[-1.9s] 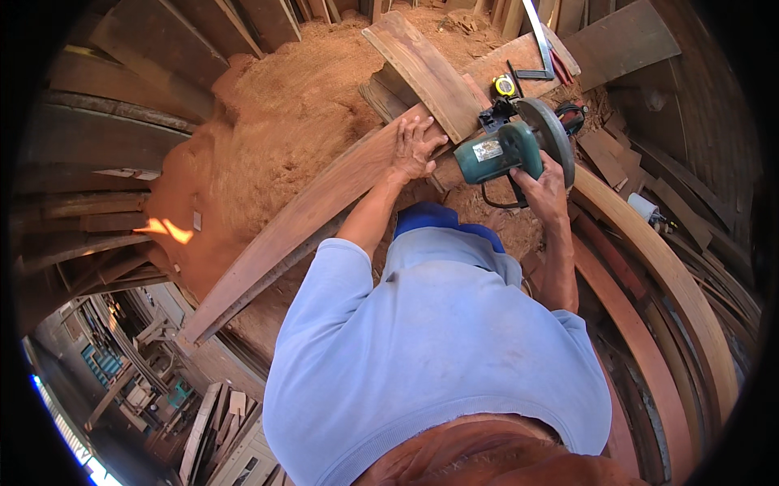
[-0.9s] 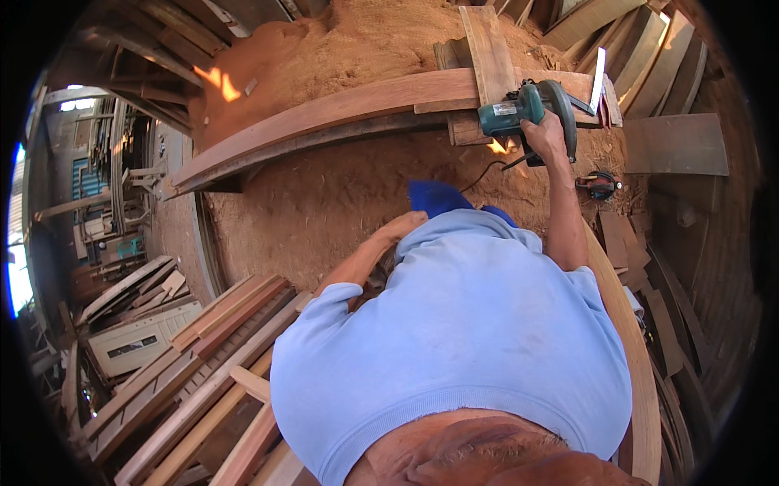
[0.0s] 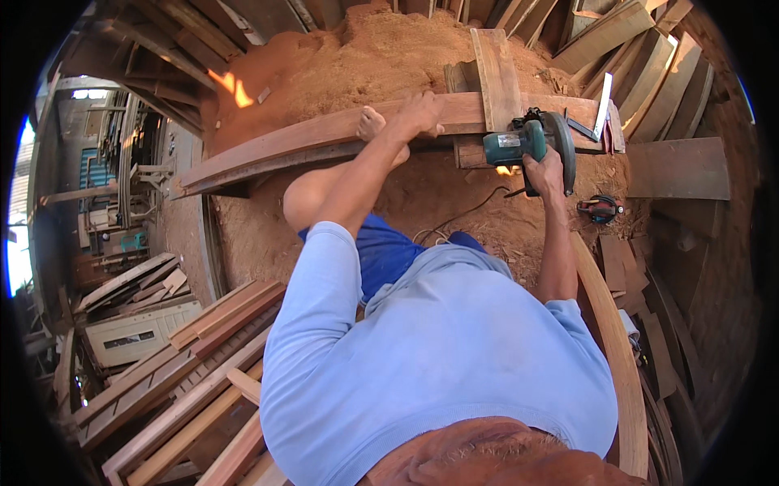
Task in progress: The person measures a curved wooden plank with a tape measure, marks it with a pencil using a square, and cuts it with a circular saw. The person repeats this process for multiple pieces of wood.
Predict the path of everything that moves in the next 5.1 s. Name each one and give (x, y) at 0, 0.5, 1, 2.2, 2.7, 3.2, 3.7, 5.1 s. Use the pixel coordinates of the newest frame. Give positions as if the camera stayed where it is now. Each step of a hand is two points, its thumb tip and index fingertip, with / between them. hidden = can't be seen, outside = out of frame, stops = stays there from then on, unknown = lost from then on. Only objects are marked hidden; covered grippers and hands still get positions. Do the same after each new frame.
green circular saw: (531, 145) (536, 153) (551, 185) (531, 151) (531, 157) (529, 159) (529, 158) (511, 149)
left hand: (440, 132)/(445, 104) (462, 148)/(475, 117) (459, 146)/(474, 121) (462, 146)/(477, 124) (482, 195)/(484, 186) (431, 241)/(433, 238) (458, 148)/(460, 107) (460, 148)/(465, 115)
right hand: (528, 155)/(534, 150) (529, 169)/(535, 168) (546, 197)/(550, 194) (525, 162)/(531, 159) (527, 167)/(533, 167) (521, 171)/(527, 170) (523, 171)/(530, 169) (503, 169)/(509, 166)

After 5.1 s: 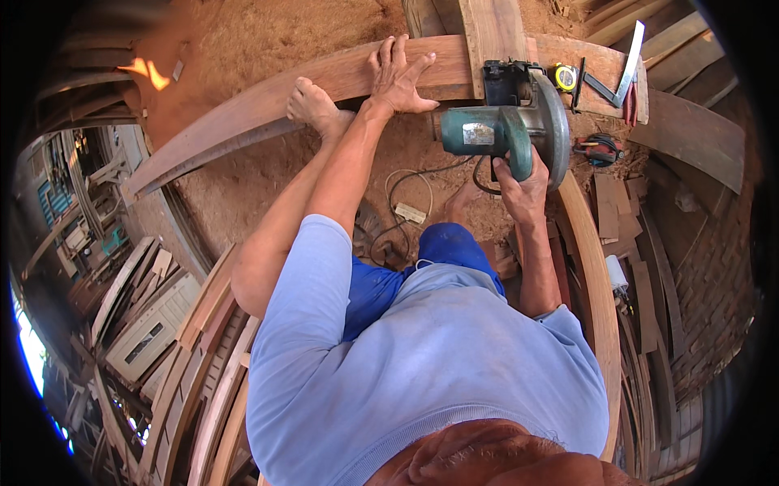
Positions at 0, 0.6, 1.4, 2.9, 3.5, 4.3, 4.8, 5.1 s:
green circular saw: (509, 129) (505, 120) (507, 116) (505, 97) (504, 92) (503, 80) (503, 76) (503, 88)
left hand: (431, 104)/(436, 59) (433, 105)/(436, 59) (435, 108)/(436, 65) (419, 91)/(437, 60) (417, 92)/(438, 60) (431, 107)/(440, 59) (431, 107)/(439, 59) (419, 93)/(440, 59)
right hand: (498, 160)/(506, 155) (496, 150)/(503, 147) (496, 148)/(503, 143) (496, 130)/(503, 125) (496, 124)/(504, 120) (494, 110)/(503, 105) (494, 106)/(503, 102) (495, 121)/(504, 117)

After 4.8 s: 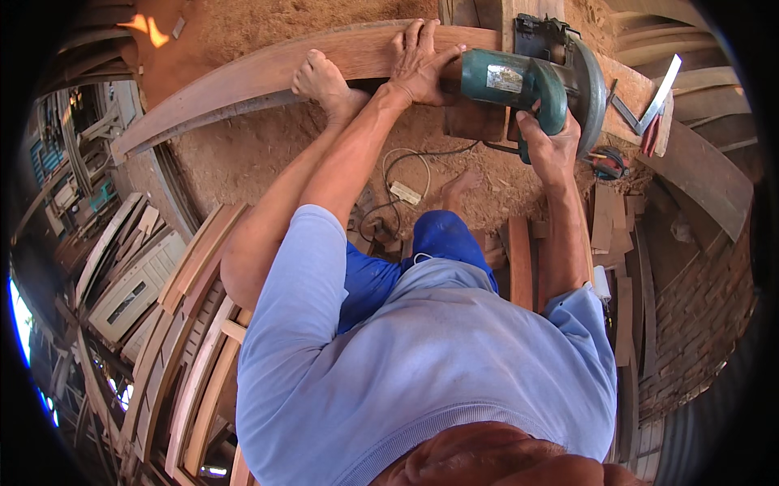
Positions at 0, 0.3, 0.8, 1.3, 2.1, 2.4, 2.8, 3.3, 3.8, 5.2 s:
green circular saw: (537, 85) (535, 98) (537, 86) (536, 77) (539, 66) (539, 62) (540, 36) (584, 205) (541, 202) (519, 146)
left hand: (449, 97)/(467, 48) (439, 80)/(468, 50) (451, 97)/(470, 50) (449, 98)/(468, 41) (449, 99)/(455, 46) (443, 95)/(451, 42) (440, 92)/(448, 45) (434, 90)/(452, 39) (434, 88)/(462, 30) (422, 92)/(457, 34)
right hand: (522, 114)/(531, 111) (520, 131)/(530, 128) (523, 117)/(533, 113) (524, 109)/(535, 103) (524, 94)/(532, 88) (523, 81)/(528, 56) (522, 42)/(532, 23) (564, 222)/(571, 204) (531, 199)/(539, 194) (484, 152)/(486, 149)

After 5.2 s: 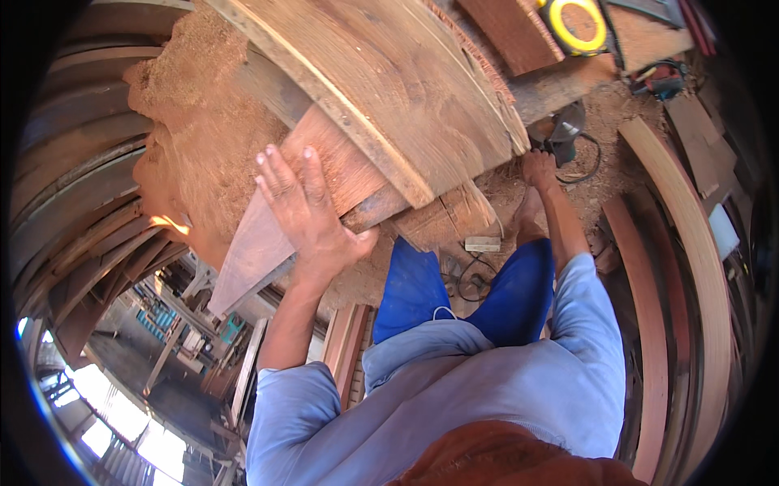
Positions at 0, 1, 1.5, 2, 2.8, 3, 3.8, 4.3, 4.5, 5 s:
long reddish wooden plank: (274, 219) (274, 219) (274, 219) (274, 219) (247, 228) (237, 228) (294, 194) (296, 224) (296, 223) (302, 205)
T-shaped wooden saw guide: (389, 79) (389, 79) (270, 65) (191, 142) (206, 125) stops
metal try square: (645, 7) (645, 7) (645, 7) (645, 7) hidden hidden outside outside outside outside
left hand: (365, 215)/(305, 144) (412, 201)/(356, 122) (338, 206)/(338, 167) (228, 202)/(219, 186) (452, 46)/(448, 19) (440, 25)/(437, 17) (369, 92)/(345, 91) (369, 94)/(346, 89) (367, 95)/(345, 91) (352, 115)/(336, 97)
right hand: (528, 162)/(530, 155) outside (252, 165)/(269, 107) (655, 72)/(649, 93) (642, 13)/(673, 43) outside/(672, 38) (569, 109)/(569, 93) (497, 105)/(492, 96) (495, 106)/(489, 97) (510, 106)/(502, 95)

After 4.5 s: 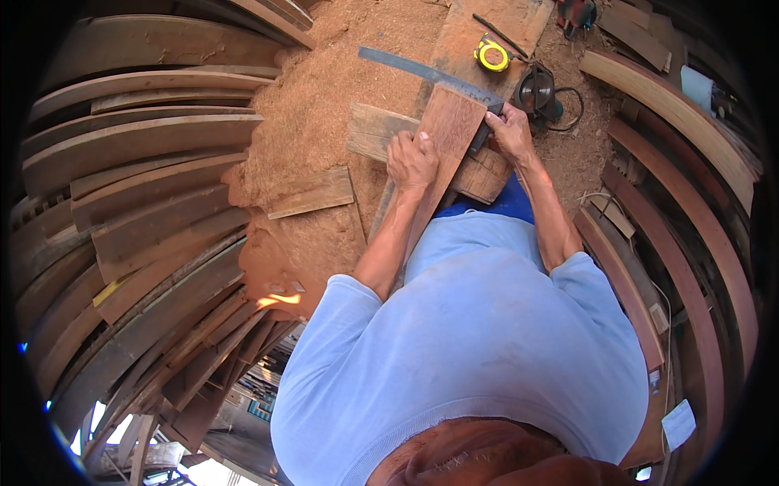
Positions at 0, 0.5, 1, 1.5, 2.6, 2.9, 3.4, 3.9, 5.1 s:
long reddish wooden plank: (414, 219) (412, 207) (406, 219) (411, 226) (414, 201) (414, 201) (419, 196) (408, 234) (408, 234)
metal try square: (441, 77) (451, 75) (456, 67) (453, 112) (487, 100) (484, 98) (480, 96) (495, 140) outside
left hand: (425, 135)/(411, 138) (421, 148)/(405, 143) (414, 184)/(396, 167) (409, 145)/(412, 126) (427, 90)/(431, 89) (428, 90)/(432, 90) (426, 88)/(430, 87) (507, 205)/(496, 174) (474, 195)/(458, 164)
right hand: (485, 113)/(481, 109) (491, 109)/(486, 105) (501, 110)/(498, 101) (420, 155)/(431, 137) (462, 174)/(459, 168) (468, 175)/(465, 169) (473, 167)/(471, 153) (504, 160)/(500, 142) (513, 4)/outside

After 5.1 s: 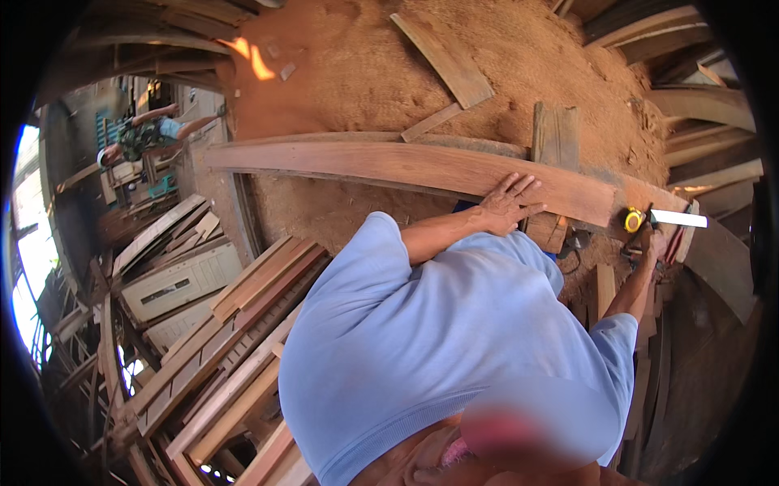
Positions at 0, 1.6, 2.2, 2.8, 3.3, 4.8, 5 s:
long reddish wooden plank: (408, 164) (410, 163) (424, 164) (424, 164) (426, 164) (451, 175) (454, 170)
metal try square: (672, 217) (671, 217) (671, 217) (671, 217) (672, 224) (602, 158) (605, 156)
black pencil: (646, 216) (646, 216) (646, 216) (655, 216) (662, 217) (605, 217) (608, 214)
left hand: (516, 226)/(544, 207) (455, 187)/(458, 152) (565, 186)/(585, 159) (602, 178)/(601, 166) (586, 196)/(590, 169) (586, 213)/(590, 187) (587, 212)/(592, 185)
right hand: (646, 220)/(656, 222) (541, 168)/(544, 160) (634, 233)/(637, 234) (638, 226)/(645, 223) (647, 222)/(654, 226) (582, 208)/(580, 205) (586, 207)/(584, 203)

